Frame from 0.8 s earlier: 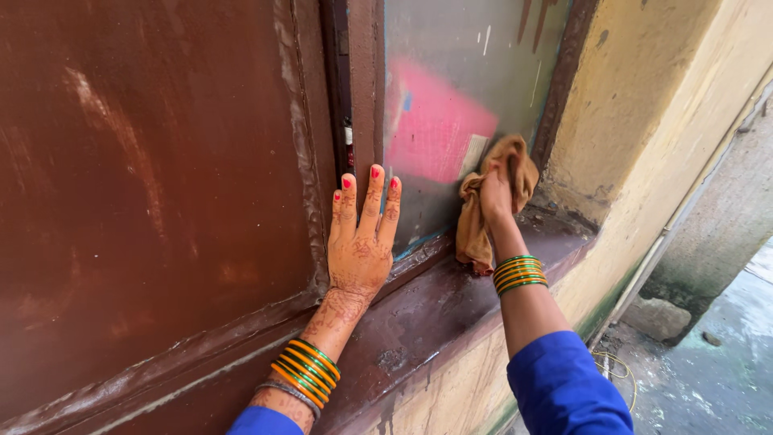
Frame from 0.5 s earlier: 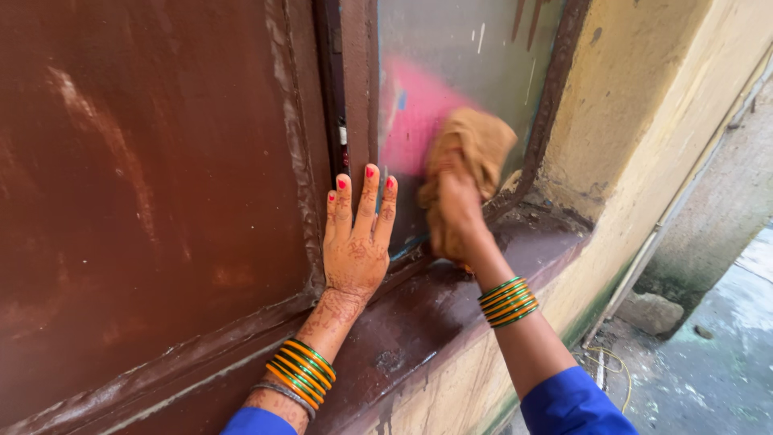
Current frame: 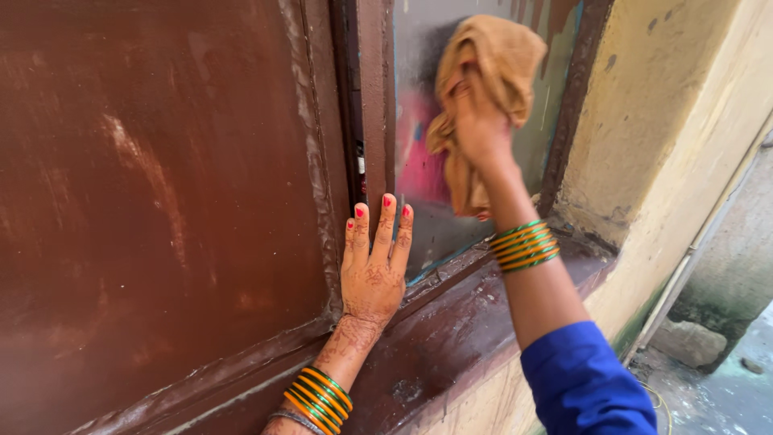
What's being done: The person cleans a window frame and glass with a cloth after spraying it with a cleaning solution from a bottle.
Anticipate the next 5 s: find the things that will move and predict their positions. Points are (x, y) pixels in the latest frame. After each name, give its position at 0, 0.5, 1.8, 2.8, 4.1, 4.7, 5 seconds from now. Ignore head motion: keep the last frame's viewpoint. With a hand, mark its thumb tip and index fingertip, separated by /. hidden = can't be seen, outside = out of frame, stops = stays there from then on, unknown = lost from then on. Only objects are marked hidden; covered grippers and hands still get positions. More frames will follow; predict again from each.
tan cleaning cloth: (486, 97) (504, 178) (520, 199) (404, 182) (62, 210) (125, 211) (143, 201)
left hand: (390, 245)/(406, 208) (390, 242)/(408, 207) (382, 250)/(405, 208) (283, 253)/(259, 182) (25, 391)/(20, 356) (157, 252)/(103, 193) (218, 162)/(239, 104)
right hand: (458, 91)/(466, 70) (499, 148)/(509, 130) (521, 156)/(531, 146) (355, 208)/(360, 173) (1, 265)/outside (135, 243)/(105, 205) (264, 299)/(250, 268)

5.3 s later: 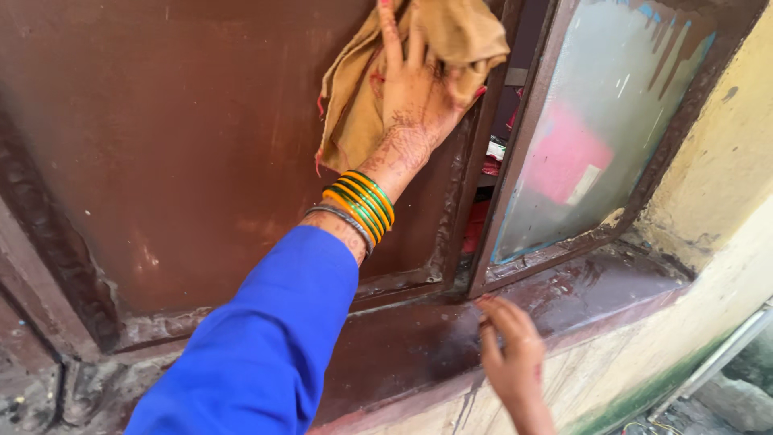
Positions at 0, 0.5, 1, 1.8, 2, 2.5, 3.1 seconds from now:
tan cleaning cloth: (405, 75) (381, 176) (405, 130) (259, 113) (201, 142) (194, 166) (209, 163)
left hand: (473, 76)/(465, 22) (424, 203)/(426, 154) (437, 146)/(441, 90) (312, 117)/(280, 42) (267, 152)/(235, 80) (259, 173)/(243, 116) (287, 166)/(255, 104)
right hand: (489, 313)/(482, 296) (513, 281)/(525, 271) (514, 290)/(531, 275) (515, 291)/(530, 276) (498, 282)/(516, 259) (442, 137)/(447, 96) (508, 140)/(491, 103)

